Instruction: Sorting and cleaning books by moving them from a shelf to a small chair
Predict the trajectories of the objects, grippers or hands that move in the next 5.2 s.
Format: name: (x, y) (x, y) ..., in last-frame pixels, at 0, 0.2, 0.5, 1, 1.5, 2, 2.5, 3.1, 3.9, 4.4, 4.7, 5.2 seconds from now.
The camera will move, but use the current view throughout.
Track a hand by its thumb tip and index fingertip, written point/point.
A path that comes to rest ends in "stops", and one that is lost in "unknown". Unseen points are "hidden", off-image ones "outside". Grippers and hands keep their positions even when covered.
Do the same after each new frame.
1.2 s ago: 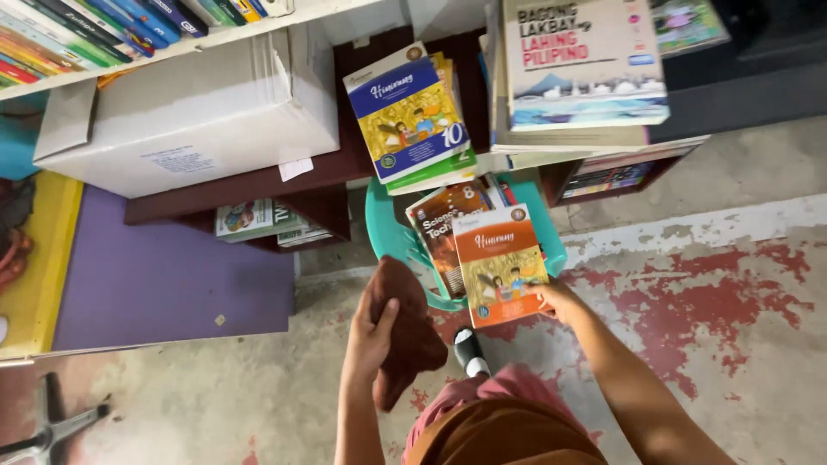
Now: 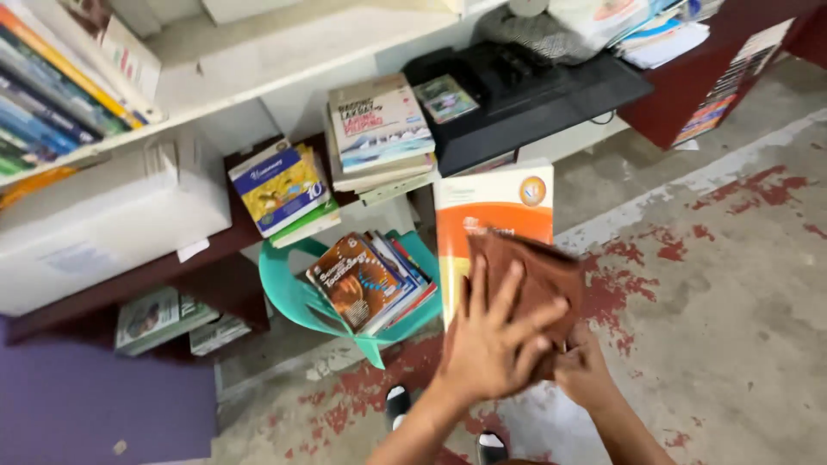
orange Hinirang 9 textbook: (496, 252) (531, 267) (540, 246) (597, 188) (574, 155) (468, 185) (308, 190) (285, 152) (293, 156) stops
brown cleaning cloth: (523, 294) (454, 238) (440, 280) (449, 275) (528, 265) (416, 238) (336, 300) (286, 242) (282, 286) (414, 257) (456, 288) (447, 250)
brown-orange Science and Technology 8 textbook: (354, 280) (354, 280) (354, 280) (354, 280) (354, 280) (354, 280) (354, 280) (354, 280) (379, 256) (412, 266) (457, 276) (486, 314)
left hand: (541, 334)/(548, 307) (464, 214)/(461, 178) (450, 241)/(452, 218) (449, 240)/(444, 222) (561, 317)/(554, 296) (426, 232)/(406, 182) (301, 257)/(314, 260) (272, 210)/(268, 220) (268, 270)/(269, 266) (448, 273)/(443, 238) (480, 287)/(468, 253) (490, 253)/(487, 225)
right hand: (543, 354)/(541, 316) (549, 347)/(552, 320) (587, 322)/(585, 275) (572, 282)/(622, 235) (569, 261)/(590, 238) (479, 274)/(485, 248) (335, 212)/(337, 179) (338, 191)/(333, 159) (406, 280)/(416, 272) (467, 322)/(460, 316) (509, 328)/(508, 306) (531, 350)/(527, 335)

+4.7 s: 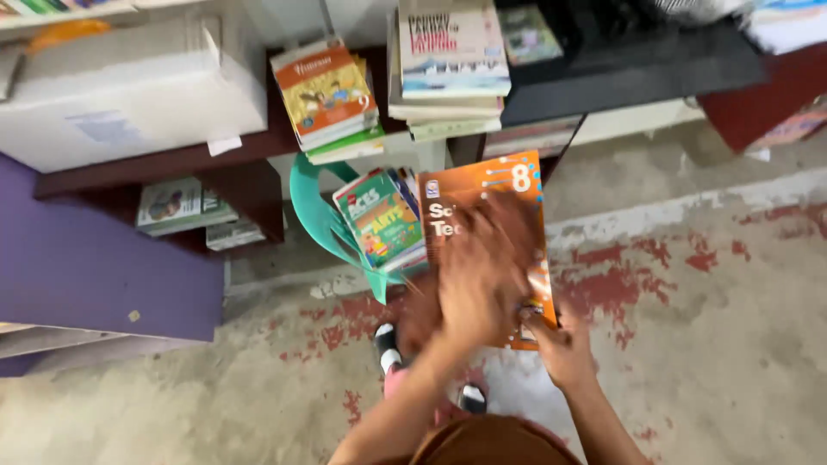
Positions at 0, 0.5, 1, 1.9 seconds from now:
brown cleaning cloth: (485, 265) (488, 221) (451, 127) (487, 241)
brown-orange Science and Technology 8 textbook: (488, 252) (513, 294) (557, 212) (588, 157)
left hand: (512, 268)/(506, 228) (537, 234)/(543, 201) (445, 115)/(447, 89) (505, 285)/(497, 278)
right hand: (529, 317)/(531, 293) (551, 347)/(549, 329) (595, 298)/(597, 276) (574, 245)/(590, 214)

